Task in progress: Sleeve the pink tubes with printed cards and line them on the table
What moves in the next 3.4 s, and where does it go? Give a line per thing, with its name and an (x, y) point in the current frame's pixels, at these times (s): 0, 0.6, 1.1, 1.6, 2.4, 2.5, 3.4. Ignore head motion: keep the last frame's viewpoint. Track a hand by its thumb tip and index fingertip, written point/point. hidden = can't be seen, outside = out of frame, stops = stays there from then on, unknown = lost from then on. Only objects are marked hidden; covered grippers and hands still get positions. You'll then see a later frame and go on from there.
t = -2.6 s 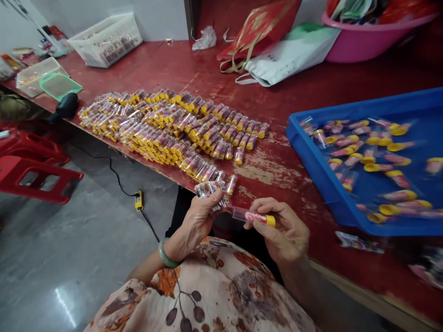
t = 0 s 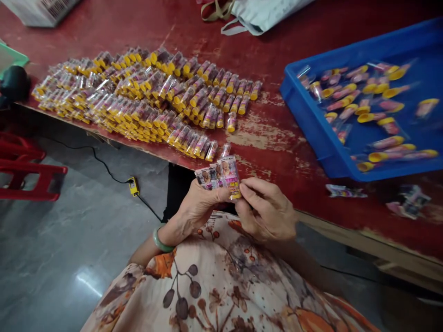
bunch of printed sleeves: (210, 175) (218, 173) (213, 170) (205, 161) (208, 162) stops
pink tube with yellow cap: (232, 180) (238, 171) (232, 170) (228, 163) stops
left hand: (234, 190)/(229, 177) (238, 185)/(238, 175) (239, 182)/(234, 175) (219, 160)/(227, 164) (228, 165)/(226, 165) (229, 166)/(226, 164) (227, 165)/(227, 160)
right hand: (239, 197)/(234, 188) (242, 194)/(234, 190) (244, 183)/(246, 168) (227, 156)/(234, 144) (229, 182)/(229, 172) (229, 184)/(230, 173) (229, 158)/(235, 146)

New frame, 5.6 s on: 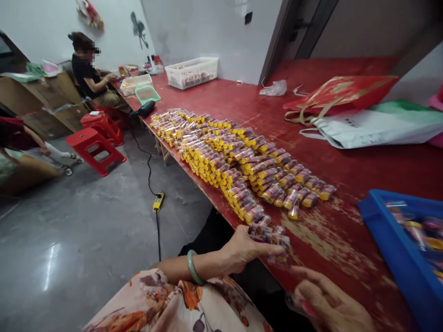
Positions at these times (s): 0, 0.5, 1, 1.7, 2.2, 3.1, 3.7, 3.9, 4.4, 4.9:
bunch of printed sleeves: (269, 239) (249, 226) (276, 229) (289, 246) (270, 228) (296, 239) (295, 244) (295, 245) (291, 239) (282, 230)
pink tube with yellow cap: hidden (278, 277) (358, 308) (343, 301) (306, 261) (323, 264) (323, 264) (323, 264) (317, 255) (310, 245)
left hand: (289, 251)/(283, 241) (266, 239)/(264, 235) (296, 240)/(286, 232) (318, 257)/(299, 247) (293, 239)/(280, 228) (330, 270)/(312, 255) (331, 277)/(315, 261) (332, 279)/(316, 263) (326, 271)/(314, 257) (310, 256)/(303, 245)

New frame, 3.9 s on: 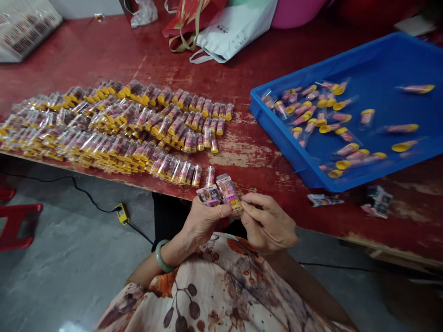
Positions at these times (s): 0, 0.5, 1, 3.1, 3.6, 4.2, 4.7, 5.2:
bunch of printed sleeves: (209, 195) (206, 191) (199, 186) hidden hidden (327, 240) (285, 217) (280, 217)
pink tube with yellow cap: (230, 196) (226, 190) (219, 185) hidden hidden hidden hidden hidden
pink tube with yellow cap: hidden hidden hidden hidden hidden (399, 319) (331, 290) (322, 278)
left hand: (236, 207)/(229, 194) (233, 201)/(227, 190) (220, 196)/(218, 186) unknown
right hand: (246, 208)/(237, 208) (242, 206)/(237, 199) (213, 177)/(215, 165) unknown

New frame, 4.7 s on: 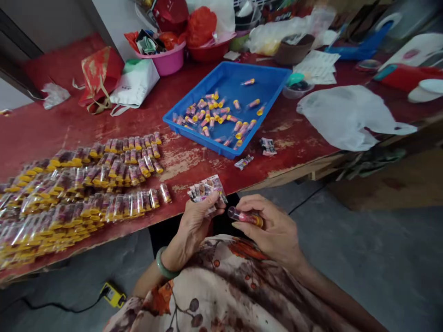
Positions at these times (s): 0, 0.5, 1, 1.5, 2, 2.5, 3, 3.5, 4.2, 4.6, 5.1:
bunch of printed sleeves: (207, 191) (205, 192) (200, 191) (196, 184) (198, 180) (199, 186) (189, 194) (186, 198) (182, 199) (182, 199) (186, 202)
pink tube with yellow cap: (246, 218) (232, 213) (228, 208) (222, 191) (222, 179) (223, 201) (226, 213) (222, 210) (202, 210) (194, 203) (195, 204)
left hand: (219, 192)/(217, 196) (216, 193)/(215, 193) (212, 190)/(212, 191) (208, 183)/(207, 184) (209, 178)/(211, 184) (213, 184)/(214, 190) (200, 189)/(199, 191) (192, 190)/(192, 192) (190, 191)/(193, 194) (198, 200)/(198, 196) (204, 207)/(202, 201)
right hand: (236, 219)/(241, 212) (231, 213)/(231, 210) (227, 209)/(225, 205) (221, 200)/(218, 200) (227, 184)/(224, 182) (216, 190)/(215, 191) (214, 196)/(220, 204) (232, 212)/(226, 203) (213, 217)/(209, 208) (215, 219)/(208, 203) (213, 214)/(211, 207)

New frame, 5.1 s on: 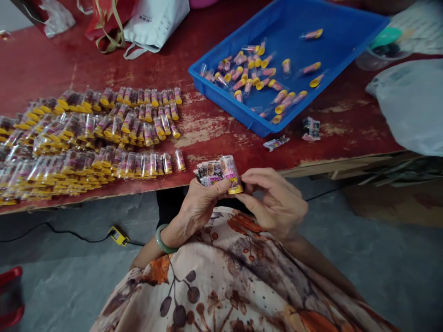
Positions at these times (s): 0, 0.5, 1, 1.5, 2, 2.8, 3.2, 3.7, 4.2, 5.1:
bunch of printed sleeves: (209, 172) (210, 177) (212, 183) (210, 183) (186, 179) (158, 184) (154, 188) (162, 180) (176, 170) (170, 175)
pink tube with yellow cap: (232, 175) (232, 179) (234, 182) (231, 181) (202, 175) (186, 162) (178, 163) stops
pink tube with yellow cap: hidden hidden hidden hidden hidden hidden hidden hidden (223, 162) (211, 180)
sleeved pink tube with yellow cap: (180, 160) (180, 160) (180, 160) (180, 160) (180, 160) (180, 160) (172, 165) stops
left hand: (233, 181)/(227, 174) (234, 189)/(228, 171) (235, 194)/(231, 183) (233, 192)/(230, 182) (206, 184)/(204, 178) (165, 176)/(175, 180) (157, 179)/(166, 180) (170, 172)/(175, 171) (187, 167)/(185, 166) (176, 169)/(179, 171)
right hand: (240, 191)/(241, 182) (242, 196)/(238, 193) (245, 202)/(240, 196) (242, 199)/(236, 194) (217, 191)/(208, 187) (181, 155)/(190, 153) (172, 158)/(177, 157) (268, 101)/(268, 105) (214, 157)/(213, 153) (210, 181)/(212, 173)

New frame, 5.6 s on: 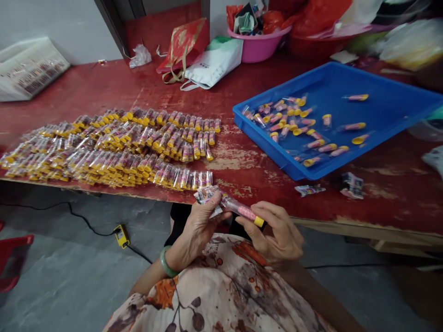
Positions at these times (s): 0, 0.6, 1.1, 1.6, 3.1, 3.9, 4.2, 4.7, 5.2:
bunch of printed sleeves: (208, 196) (208, 198) (212, 200) (215, 204) (190, 194) (202, 180) (206, 183) (213, 186) (208, 184)
pink tube with yellow cap: (244, 211) (226, 201) (231, 203) (234, 206) (201, 119) (217, 124) stops
pink tube with yellow cap: hidden hidden hidden hidden hidden (277, 135) (296, 137) (232, 207) (246, 200)
left hand: (222, 192)/(218, 193) (227, 202)/(225, 200) (234, 210)/(229, 200) (237, 218)/(233, 205) (194, 186)/(203, 188) (212, 178)/(211, 179) (219, 184)/(212, 179) (225, 187)/(221, 184) (218, 183)/(213, 180)
right hand: (240, 219)/(251, 208) (227, 217)/(236, 203) (243, 219)/(237, 207) (247, 220)/(241, 212) (196, 114)/(200, 111) (272, 116)/(270, 117) (293, 126)/(287, 126) (228, 193)/(228, 197) (257, 202)/(253, 195)

